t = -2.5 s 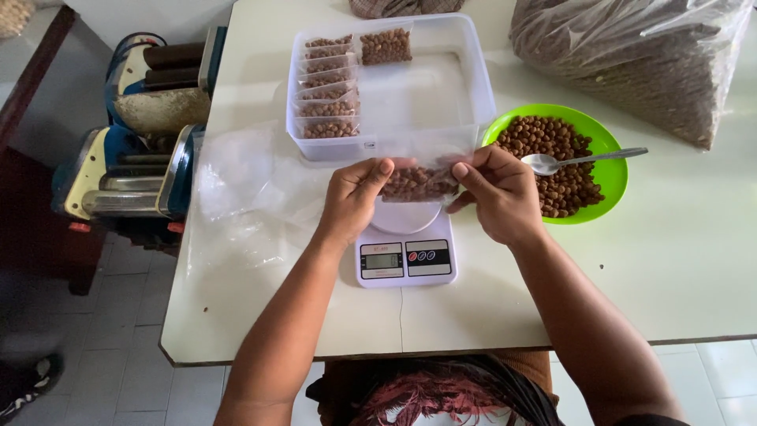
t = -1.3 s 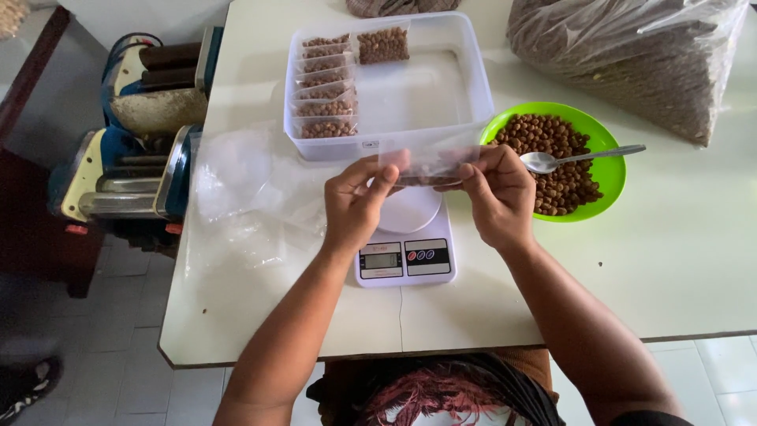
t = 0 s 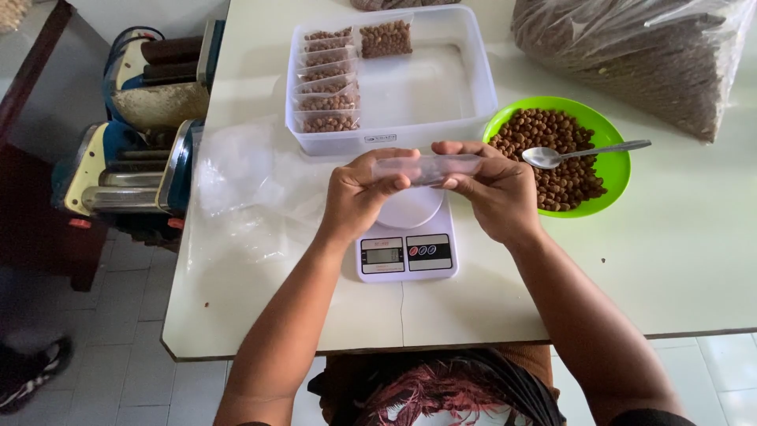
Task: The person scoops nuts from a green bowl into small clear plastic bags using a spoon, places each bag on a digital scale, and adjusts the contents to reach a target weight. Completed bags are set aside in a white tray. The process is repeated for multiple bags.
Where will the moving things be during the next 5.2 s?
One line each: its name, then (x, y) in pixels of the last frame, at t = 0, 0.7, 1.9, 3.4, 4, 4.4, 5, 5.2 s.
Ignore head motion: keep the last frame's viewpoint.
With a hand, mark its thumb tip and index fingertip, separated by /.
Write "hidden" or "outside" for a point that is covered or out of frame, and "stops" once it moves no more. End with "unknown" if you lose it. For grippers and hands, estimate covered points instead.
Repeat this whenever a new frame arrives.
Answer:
small clear plastic bag of nuts: (426, 172) (426, 167) (419, 161) (417, 159) (405, 170) (399, 180) (399, 186) (399, 186)
left hand: (412, 177)/(412, 156) (404, 172)/(399, 154) (393, 167)/(389, 183) (398, 172)/(390, 162) (396, 183)/(368, 198) (391, 192)/(367, 202) (384, 182)/(357, 192) (383, 182)/(359, 192)
right hand: (437, 182)/(440, 169) (448, 171)/(463, 179) (468, 159)/(474, 181) (447, 171)/(453, 159) (437, 169)/(441, 171) (426, 192)/(435, 182) (435, 184)/(444, 166) (431, 183)/(442, 166)

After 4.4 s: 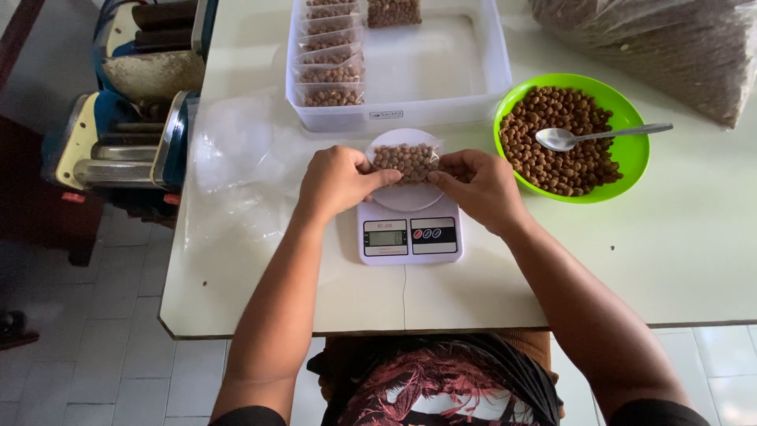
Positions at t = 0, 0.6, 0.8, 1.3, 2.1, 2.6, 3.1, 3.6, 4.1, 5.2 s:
small clear plastic bag of nuts: (406, 162) (405, 168) (405, 169) (407, 169) (407, 168) (415, 136) (419, 149) (412, 165) (407, 162) (405, 162)
left hand: (398, 175)/(372, 185) (390, 164)/(362, 174) (390, 164)/(364, 174) (388, 165)/(363, 174) (386, 167)/(363, 157) (394, 168)/(371, 99) (411, 175)/(397, 142) (385, 145)/(381, 154) (380, 142)/(370, 133) (382, 129)/(371, 132)
right hand: (434, 176)/(443, 166) (443, 167)/(454, 148) (439, 166)/(452, 148) (445, 168)/(452, 148) (439, 171)/(453, 146) (451, 164)/(482, 113) (456, 154)/(460, 149) (448, 153)/(450, 155) (443, 151)/(449, 132) (452, 154)/(460, 132)

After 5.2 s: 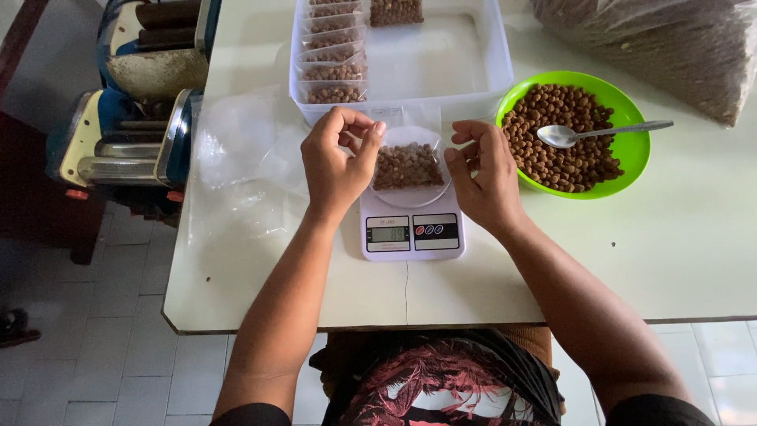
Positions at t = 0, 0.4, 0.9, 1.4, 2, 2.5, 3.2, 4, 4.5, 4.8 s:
small clear plastic bag of nuts: (407, 157) (407, 157) (407, 157) (406, 151) (423, 155) (420, 165) (482, 149) (491, 157) stops
metal spoon: (598, 133) (598, 133) (598, 133) (598, 133) (598, 133) (598, 133) (586, 132) (635, 101) (608, 119) (601, 124)
left hand: (384, 124)/(373, 128) (382, 124)/(371, 129) (386, 139)/(371, 128) (376, 132)/(364, 116) (386, 138)/(371, 125) (449, 192)/(438, 166) (490, 187)/(480, 153) (500, 199)/(489, 170) (502, 199)/(492, 168) (506, 193)/(490, 167)
right hand: (453, 151)/(461, 129) (455, 148)/(461, 132) (441, 159)/(437, 139) (442, 160)/(437, 134) (423, 186)/(441, 144) (491, 158)/(504, 86) (613, 128)/(635, 117) (689, 74)/(687, 78) (652, 87)/(648, 91) (643, 89)/(637, 100)

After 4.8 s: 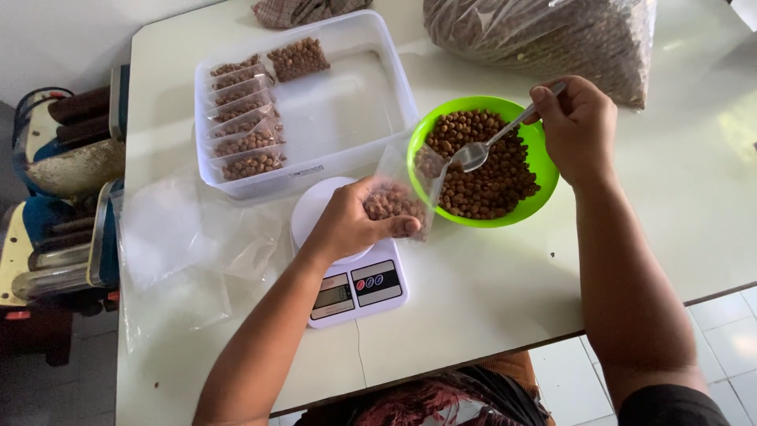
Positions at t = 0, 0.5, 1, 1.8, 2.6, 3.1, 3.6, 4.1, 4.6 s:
small clear plastic bag of nuts: (402, 193) (410, 213) (393, 194) (407, 205) (401, 205) (399, 204) (403, 209) (401, 206) (379, 195)
metal spoon: (506, 130) (513, 119) (536, 103) (546, 102) (519, 113) (501, 129) (511, 123) (490, 124) (533, 114)
left hand: (417, 228)/(407, 198) (419, 229)/(414, 213) (413, 228)/(409, 190) (415, 239)/(417, 206) (406, 246)/(410, 206) (408, 239)/(407, 203) (410, 237)/(410, 212) (407, 241)/(410, 208) (399, 227)/(394, 183)
right hand: (535, 90)/(533, 101) (565, 76)/(555, 78) (621, 82)/(609, 87) (599, 67)/(587, 67) (562, 74)/(554, 84) (534, 91)/(529, 97) (549, 83)/(543, 92) (563, 91)/(549, 94) (596, 70)/(582, 75)

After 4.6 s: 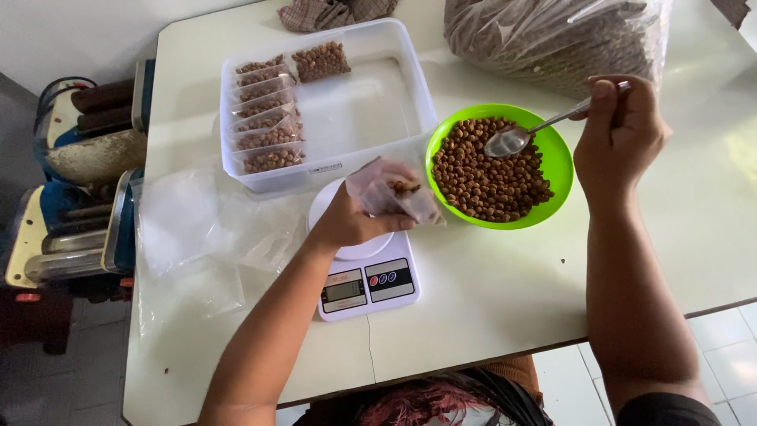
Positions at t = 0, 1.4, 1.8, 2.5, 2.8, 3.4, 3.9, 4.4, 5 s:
small clear plastic bag of nuts: (396, 193) (418, 215) (418, 214) (398, 186) (373, 182) (371, 192) (368, 200) (364, 195) (363, 202)
metal spoon: (551, 121) (521, 142) (518, 139) (529, 146) (504, 150) stops
left hand: (413, 225)/(411, 182) (427, 243)/(423, 222) (426, 246)/(422, 221) (419, 225)/(411, 180) (398, 214)/(394, 177) (375, 223)/(356, 193) (378, 230)/(363, 205) (380, 230)/(360, 201) (388, 245)/(364, 194)
right hand: (610, 83)/(596, 88) (557, 102)/(544, 108) (578, 98)/(560, 103) (575, 107)/(594, 138) (477, 172)/(483, 124) (379, 236)/(381, 190) (377, 242)/(380, 192) (381, 241)/(387, 203) (383, 236)/(392, 202)

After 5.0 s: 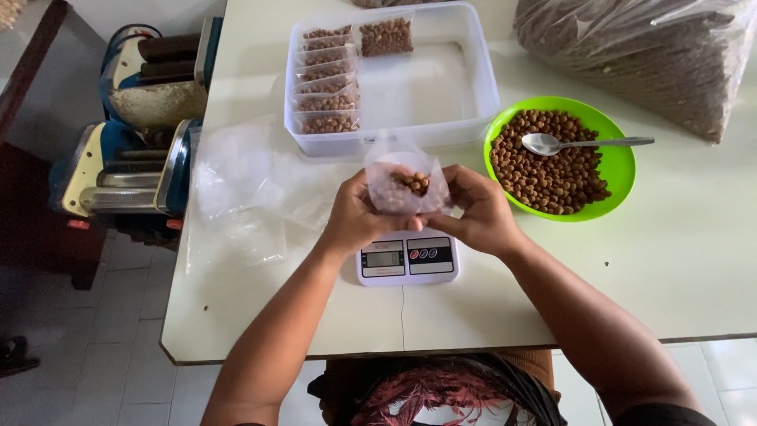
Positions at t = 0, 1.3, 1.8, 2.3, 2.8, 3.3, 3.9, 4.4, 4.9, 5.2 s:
small clear plastic bag of nuts: (406, 186) (409, 186) (416, 180) (410, 181) (411, 184) (416, 183) (418, 182) (419, 184) stops
left hand: (426, 231)/(409, 178) (425, 233)/(414, 185) (427, 224)/(409, 180) (417, 212)/(404, 184) (418, 214)/(411, 178) (418, 216)/(407, 169) (412, 205)/(406, 176) (404, 189)/(400, 170) (397, 181)/(397, 179) (395, 171)/(405, 179)
right hand: (418, 222)/(432, 190) (418, 214)/(434, 190) (436, 193)/(446, 183) (418, 221)/(426, 179) (420, 216)/(433, 182) (423, 212)/(440, 180) (427, 202)/(442, 183) (440, 186)/(453, 181) (454, 179)/(458, 178) (457, 176)/(465, 182)

